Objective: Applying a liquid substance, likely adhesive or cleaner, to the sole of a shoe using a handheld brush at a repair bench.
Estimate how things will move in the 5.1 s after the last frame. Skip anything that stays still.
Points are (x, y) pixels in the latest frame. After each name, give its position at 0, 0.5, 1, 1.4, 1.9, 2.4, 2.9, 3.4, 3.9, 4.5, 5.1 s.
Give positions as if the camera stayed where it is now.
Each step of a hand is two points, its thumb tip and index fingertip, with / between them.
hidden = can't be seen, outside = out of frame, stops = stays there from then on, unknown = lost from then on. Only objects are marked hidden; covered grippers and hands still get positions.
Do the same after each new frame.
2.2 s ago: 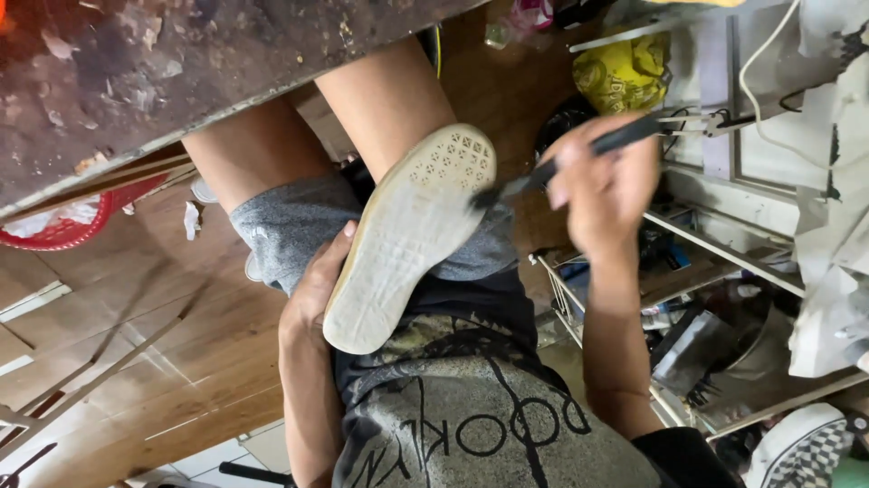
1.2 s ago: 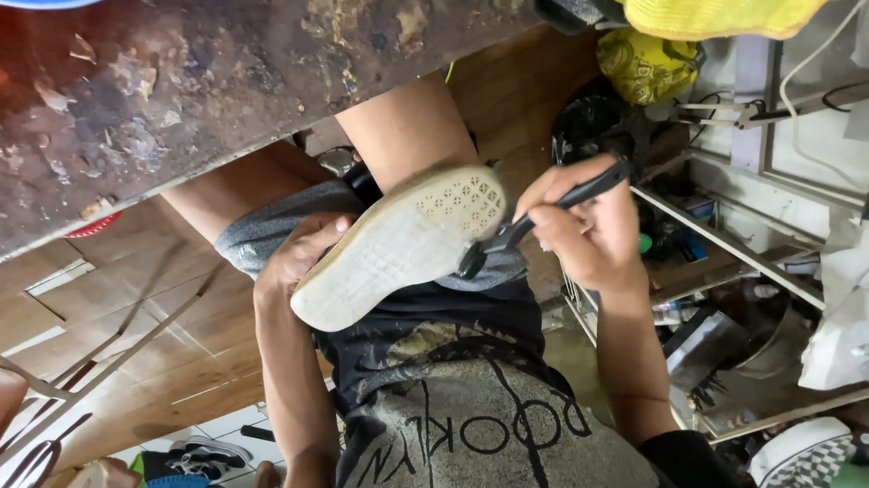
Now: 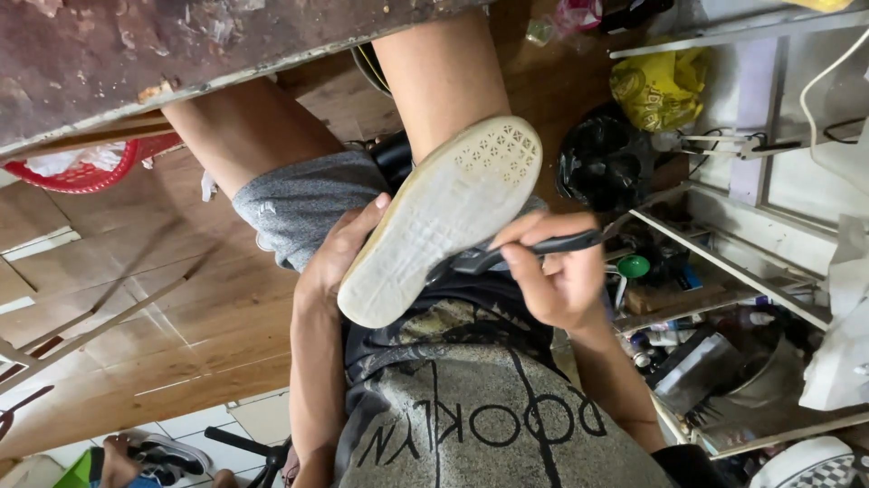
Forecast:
shoe with white sole: (439, 218) (441, 219) (430, 231) (416, 254) (422, 247) stops
black long-handled brush: (516, 253) (507, 269) (600, 195) (586, 177) (616, 166) (564, 201) (576, 197) (612, 159) (605, 198) (603, 156) (613, 146)
left hand: (406, 190)/(416, 239) (402, 188)/(413, 239) (381, 209)/(406, 242) (386, 221)/(388, 260) (394, 213)/(391, 255) (394, 210)/(391, 247) stops
right hand: (516, 234)/(533, 238) (495, 260)/(513, 258) (598, 188)/(610, 189) (577, 167)/(593, 157) (611, 161)/(622, 152) (576, 172)/(589, 167) (575, 175)/(591, 169) (619, 150)/(631, 153) (617, 177)/(630, 177) (607, 143)/(620, 144) (616, 134)/(628, 134)

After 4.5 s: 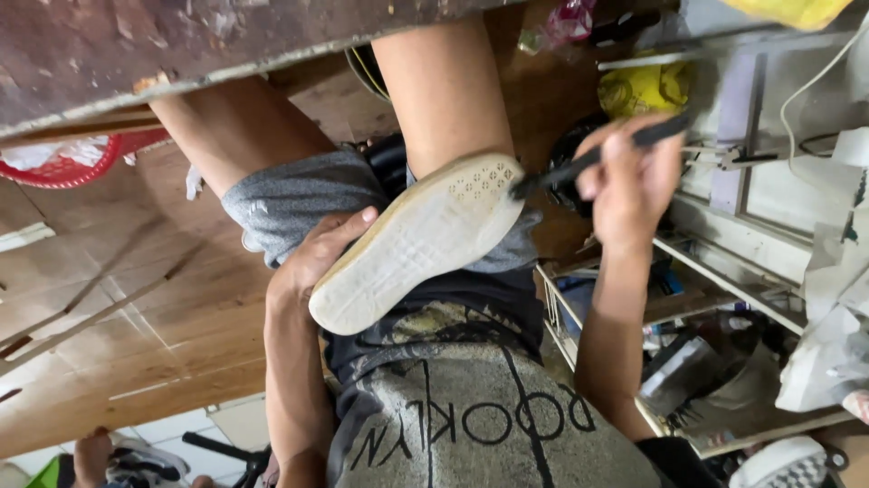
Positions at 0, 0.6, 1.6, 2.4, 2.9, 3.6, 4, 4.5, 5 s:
black long-handled brush: (600, 156) (610, 147) (558, 189) (584, 155) (598, 150) (560, 171) (563, 168) (536, 184) (576, 151)
right hand: (604, 143)/(617, 145) (613, 135)/(625, 135) (568, 159)/(584, 151) (588, 137)/(603, 134) (610, 132)/(621, 133) (563, 144)/(580, 136) (578, 143)/(594, 136) (554, 152)/(572, 143) (580, 132)/(593, 126)

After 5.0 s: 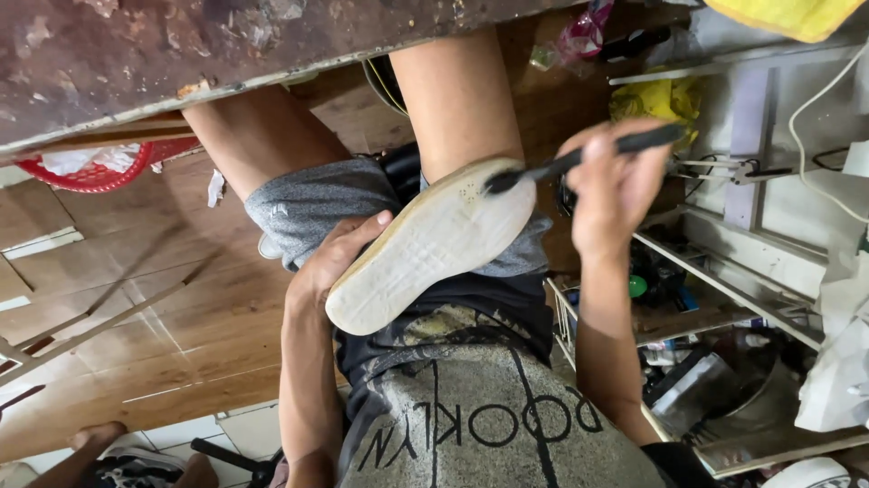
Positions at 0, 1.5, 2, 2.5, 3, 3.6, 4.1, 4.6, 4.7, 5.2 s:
black long-handled brush: (584, 159) (553, 245) (558, 250) (609, 215) (590, 221) (552, 243) (482, 286) (556, 238) (523, 254) (560, 193)
right hand: (588, 140)/(600, 135) (562, 218)/(571, 208) (545, 235)/(548, 239) (600, 213)/(612, 212) (598, 202)/(613, 196) (550, 230)/(559, 230) (484, 265)/(499, 266) (541, 226)/(549, 243) (530, 222)/(538, 241) (563, 168)/(573, 163)

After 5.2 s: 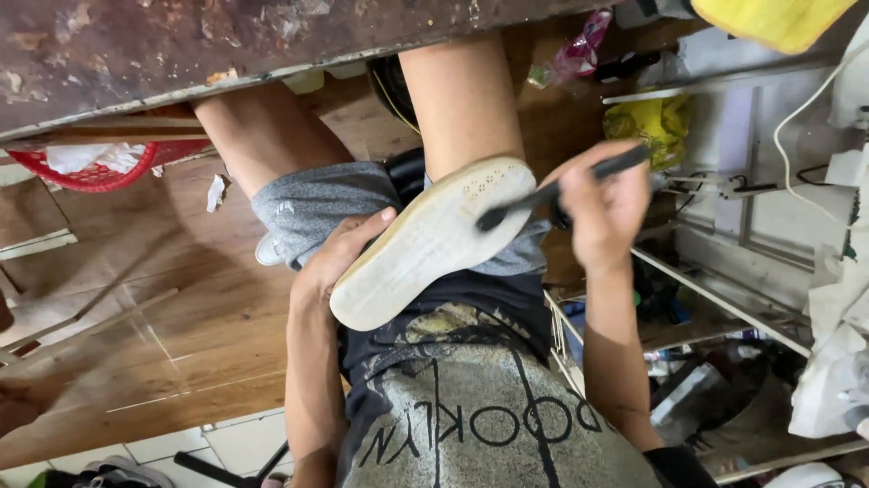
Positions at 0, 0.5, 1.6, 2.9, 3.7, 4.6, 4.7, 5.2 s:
shoe with white sole: (433, 240) (434, 236) (438, 236) (438, 236) (447, 221) stops
black long-handled brush: (562, 187) (595, 149) (572, 153) (608, 153) (516, 190) (510, 171) (547, 143) (528, 172)
left hand: (407, 203)/(401, 243) (407, 206)/(402, 245) (409, 205)/(405, 244) (408, 204)/(404, 243) (407, 194)/(430, 226) stops
right hand: (565, 163)/(575, 159) (597, 141)/(612, 143) (568, 147)/(575, 146) (622, 139)/(632, 138) (539, 162)/(553, 157) (521, 147)/(536, 141) (543, 137)/(564, 126) (536, 160)/(548, 152)

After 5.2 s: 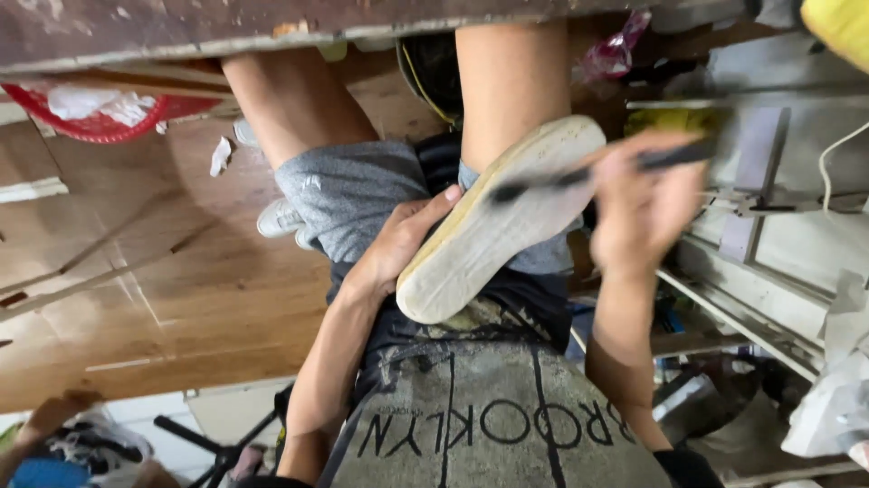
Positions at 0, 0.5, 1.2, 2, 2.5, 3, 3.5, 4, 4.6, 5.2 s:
shoe with white sole: (498, 217) (500, 212) (503, 211) (492, 207) (473, 207) (461, 235) (473, 242) (480, 244) stops
black long-handled brush: (602, 171) (554, 216) (616, 169) (652, 142) (646, 146) (617, 217) (690, 201) (708, 195) (712, 179) (695, 190)
left hand: (459, 188)/(477, 220) (465, 183)/(469, 225) (462, 188)/(458, 224) (458, 181)/(463, 181) (466, 155)/(483, 154) (442, 176)/(505, 164) (482, 188)/(526, 195) (511, 185)/(513, 219) (508, 188)/(514, 217) (509, 181)/(509, 225)
right hand: (614, 159)/(626, 152) (574, 180)/(589, 179) (629, 155)/(646, 150) (673, 123)/(692, 126) (653, 139)/(679, 134) (608, 213)/(628, 199) (684, 202)/(706, 193) (707, 189)/(718, 186) (705, 180)/(718, 182) (677, 188)/(694, 186)

